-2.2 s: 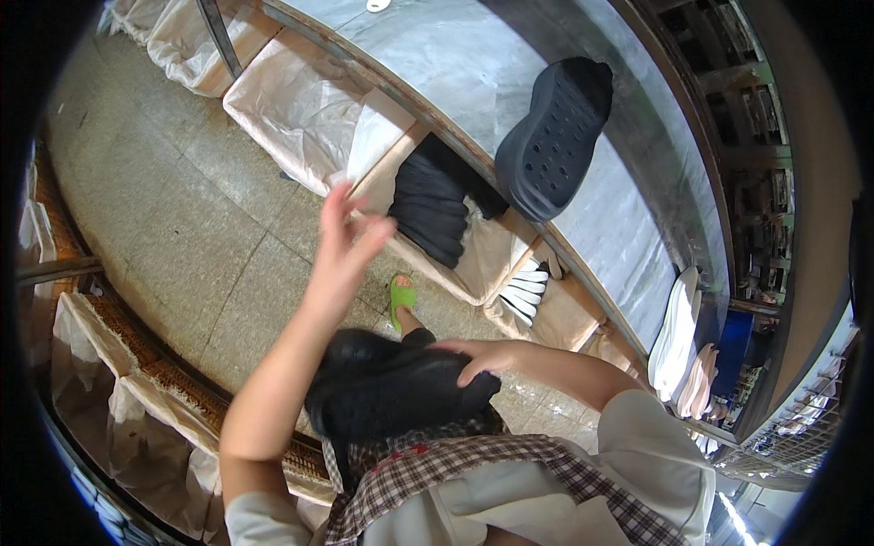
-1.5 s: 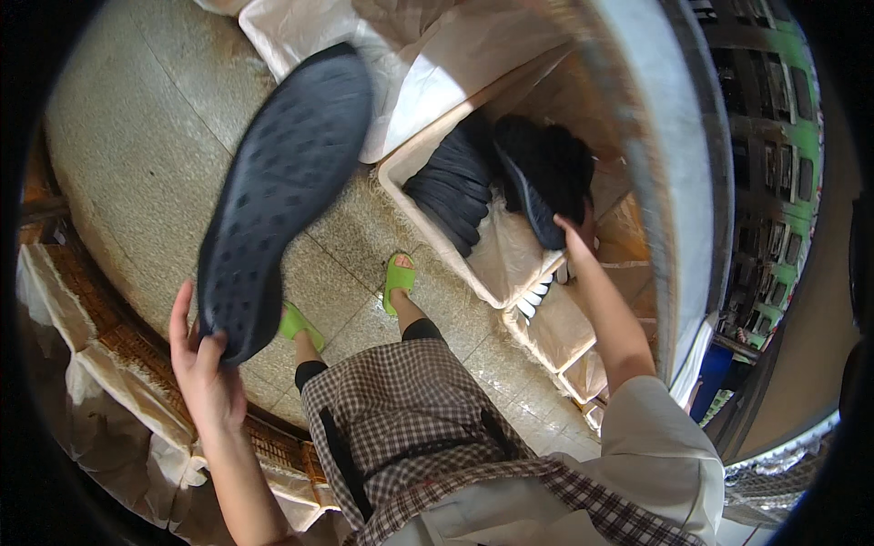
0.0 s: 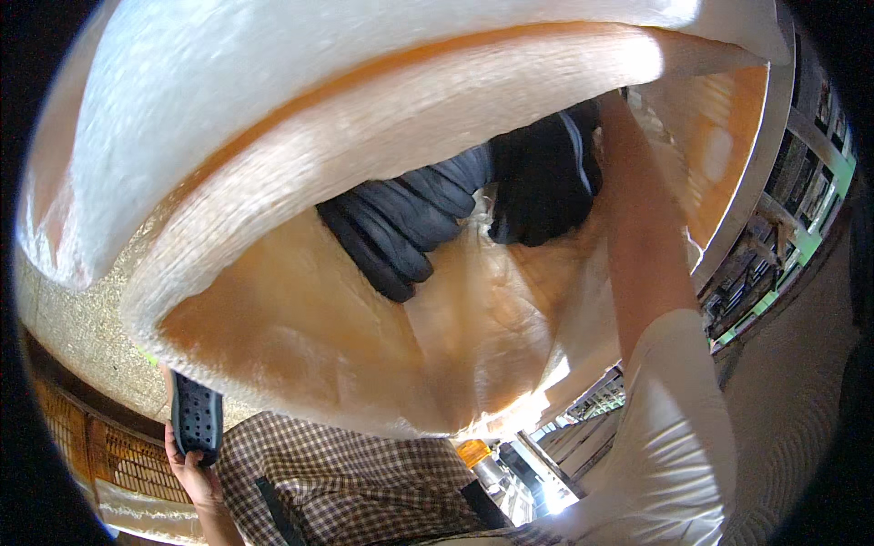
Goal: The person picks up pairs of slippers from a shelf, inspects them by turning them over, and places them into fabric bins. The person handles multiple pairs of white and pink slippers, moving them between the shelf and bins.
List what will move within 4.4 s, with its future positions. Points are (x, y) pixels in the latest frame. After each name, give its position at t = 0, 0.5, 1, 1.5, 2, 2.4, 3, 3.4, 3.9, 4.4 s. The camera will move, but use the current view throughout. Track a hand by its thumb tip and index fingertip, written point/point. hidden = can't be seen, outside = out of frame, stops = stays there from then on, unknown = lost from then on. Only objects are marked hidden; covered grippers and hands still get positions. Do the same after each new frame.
black perforated sole: (197, 409) (312, 519) (685, 150) (607, 121) (612, 119) (616, 117) (616, 117) (616, 117) hidden hidden
stack of black soles: (544, 177) (554, 194) stops
left hand: (198, 456)/(171, 421) (243, 534)/(240, 514) (346, 360)/(232, 350) (314, 392)/(195, 404) (315, 402)/(194, 419) (334, 396)/(212, 395) (302, 418)/(221, 343) unknown
right hand: (590, 48)/(630, 45) (444, 540)/(391, 504) (678, 185)/(704, 172) (610, 121)/(648, 90) (615, 91)/(628, 78) (614, 124)/(649, 114) (521, 287)/(525, 267) outside/(268, 541) unknown

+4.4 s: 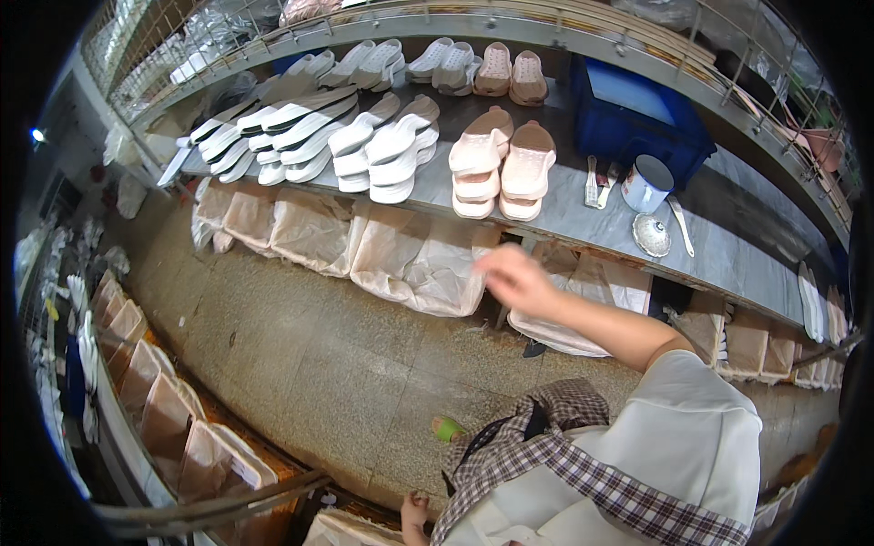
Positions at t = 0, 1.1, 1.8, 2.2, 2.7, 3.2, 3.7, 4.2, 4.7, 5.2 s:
pair of pink soles: (529, 76) (546, 82) (272, 262) (262, 298) (248, 301) (232, 296) (262, 305) (267, 309) (267, 310) (230, 297)
left hand: (426, 500)/(414, 494) (336, 389)/(329, 382) (258, 271)/(265, 266) (269, 293)/(287, 284) (252, 292)/(272, 280) (214, 289)/(239, 269) (249, 302)/(270, 286) (254, 309)/(277, 294) (254, 309)/(276, 294) (216, 300)/(238, 279)
right hand: (489, 278)/(476, 270) (574, 86)/(568, 85) (314, 301)/(312, 250) (250, 265)/(257, 263) (241, 270)/(245, 264) (235, 277)/(244, 268) (262, 262)/(261, 282) (269, 267)/(266, 291) (272, 268)/(268, 291) (234, 303)/(240, 286)

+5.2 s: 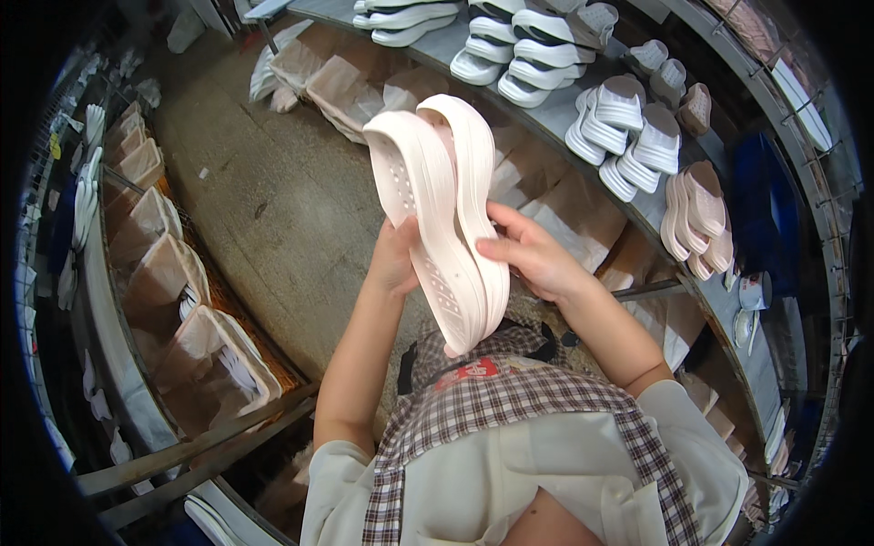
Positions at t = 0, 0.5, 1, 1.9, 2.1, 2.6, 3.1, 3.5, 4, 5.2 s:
pair of pink soles: (445, 218) (448, 208) (458, 207) (475, 213) (474, 215) (467, 233) (458, 203) (457, 215) (450, 269) (777, 245)
left hand: (413, 212)/(437, 188) (424, 215)/(430, 180) (428, 244)/(426, 184) (446, 241)/(438, 187) (447, 237)/(442, 186) (437, 192)/(427, 164) (439, 217)/(414, 167) (374, 233)/(406, 187) (443, 229)/(475, 211) (586, 294)/(591, 277)
right hand: (477, 241)/(461, 207) (482, 265)/(467, 213) (486, 266)/(470, 217) (491, 267)/(475, 217) (492, 266)/(477, 218) (496, 223)/(491, 191) (502, 246)/(496, 215) (585, 196)/(528, 180) (472, 285)/(474, 228) (759, 251)/(745, 249)

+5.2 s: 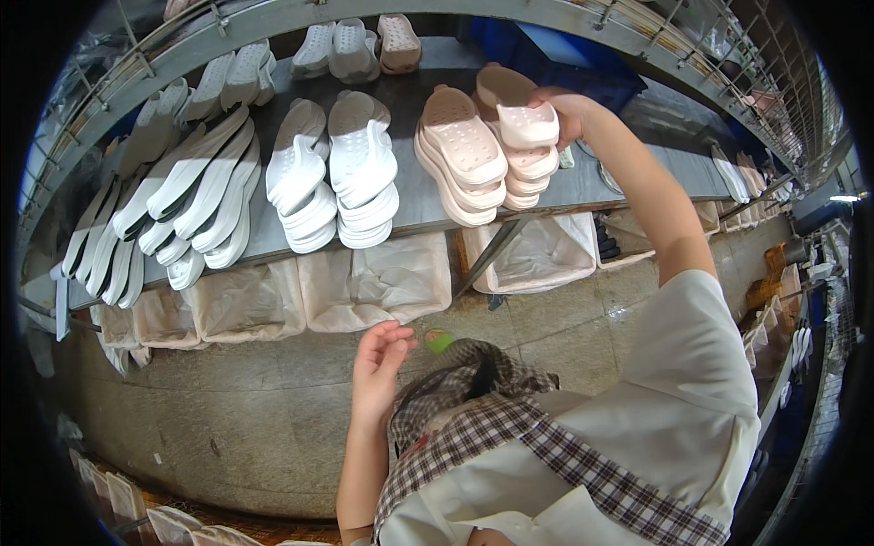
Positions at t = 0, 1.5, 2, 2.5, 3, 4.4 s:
pair of pink soles: (519, 120) hidden (488, 111) stops
pink perforated sole: (399, 38) hidden (308, 75) (257, 327) (315, 367) (311, 313)
pink perforated sole: (399, 61) hidden (301, 84) (258, 359) (289, 362) (296, 360)
left hand: (402, 343)/(396, 323) (354, 376)/(350, 373) (323, 358)/(316, 350) (256, 367)/(259, 326) (298, 336)/(317, 316) (272, 373)/(275, 334)
right hand: (530, 108)/(518, 119) (405, 47)/(415, 38) (335, 57)/(338, 52) (363, 356)/(328, 290) (311, 325)/(290, 311) (311, 317)/(291, 323)

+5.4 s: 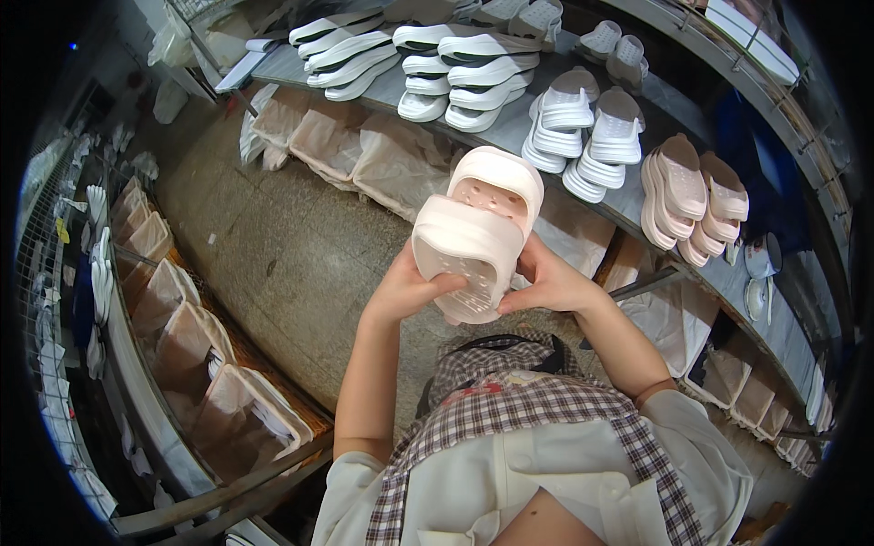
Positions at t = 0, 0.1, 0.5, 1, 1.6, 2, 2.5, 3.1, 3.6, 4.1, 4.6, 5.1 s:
pink perforated sole: (497, 198) (501, 199) (467, 225) (441, 245) (446, 291) (573, 189) (709, 184) (688, 166) (694, 172) stops
pink perforated sole: (464, 254) (466, 253) (432, 246) (398, 262) (381, 259) (371, 260) (480, 253) (485, 267) (499, 254) (642, 263) (681, 250) (707, 146)
left hand: (462, 281)/(449, 220) (462, 267)/(444, 210) (440, 236)/(426, 204) (430, 246)/(452, 230) (408, 262)/(438, 251) (373, 246)/(404, 218) (476, 264)/(451, 232) (470, 269)/(449, 247) (496, 261)/(479, 222) (608, 319)/(607, 251) (621, 245)/(617, 219) (588, 271)/(591, 258)
right hand: (499, 310)/(490, 223) (493, 303)/(491, 217) (516, 261)/(481, 226) (484, 313)/(458, 259) (456, 358)/(448, 268) (663, 263)/(598, 222) (752, 226)/(731, 203) (717, 163)/(708, 169) (588, 300)/(609, 241) (620, 334)/(636, 297) (681, 303)/(680, 274) (723, 146)/(715, 140)

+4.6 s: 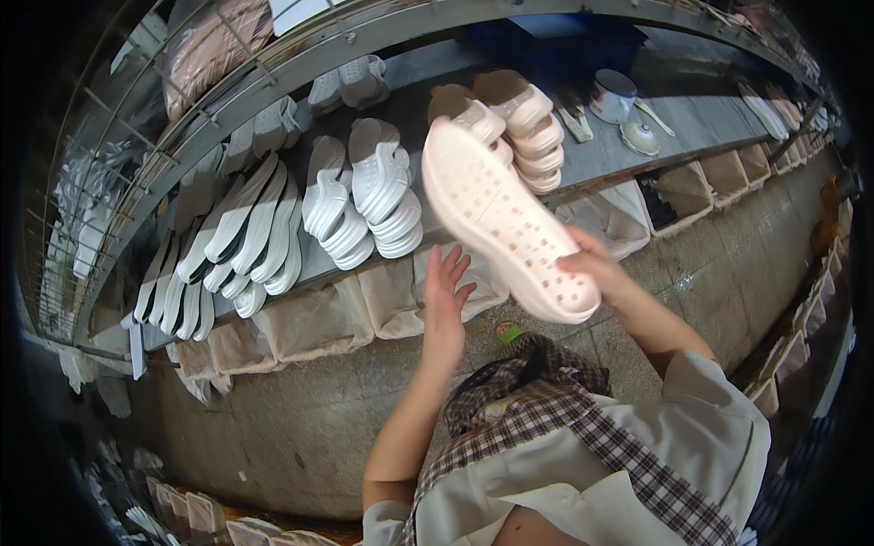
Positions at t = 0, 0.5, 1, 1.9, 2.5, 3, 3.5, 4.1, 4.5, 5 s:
pink perforated sole: (505, 225) (459, 87) (456, 98) hidden hidden hidden (292, 249) stops
pair of white and grey soles: (363, 81) (363, 81) (363, 81) (363, 81) (368, 62) (299, 117) (274, 431) (267, 450) (260, 456) (242, 463)
left hand: (448, 284)/(438, 248) (463, 302)/(459, 285) (400, 420)/(398, 415) (372, 408)/(372, 405) (367, 390)/(370, 389) (335, 410)/(336, 404) (276, 433)/(277, 411) (279, 437)/(282, 421) (264, 441)/(272, 419) (240, 463)/(247, 432)
right hand: (553, 261)/(534, 230) (464, 76)/(458, 75) (441, 110)/(450, 90) (371, 79)/(382, 74) (385, 58)/(391, 63) (339, 101)/(328, 111) (317, 450)/(298, 401) (237, 434)/(240, 424) (246, 455)/(241, 447) (250, 465)/(234, 441)

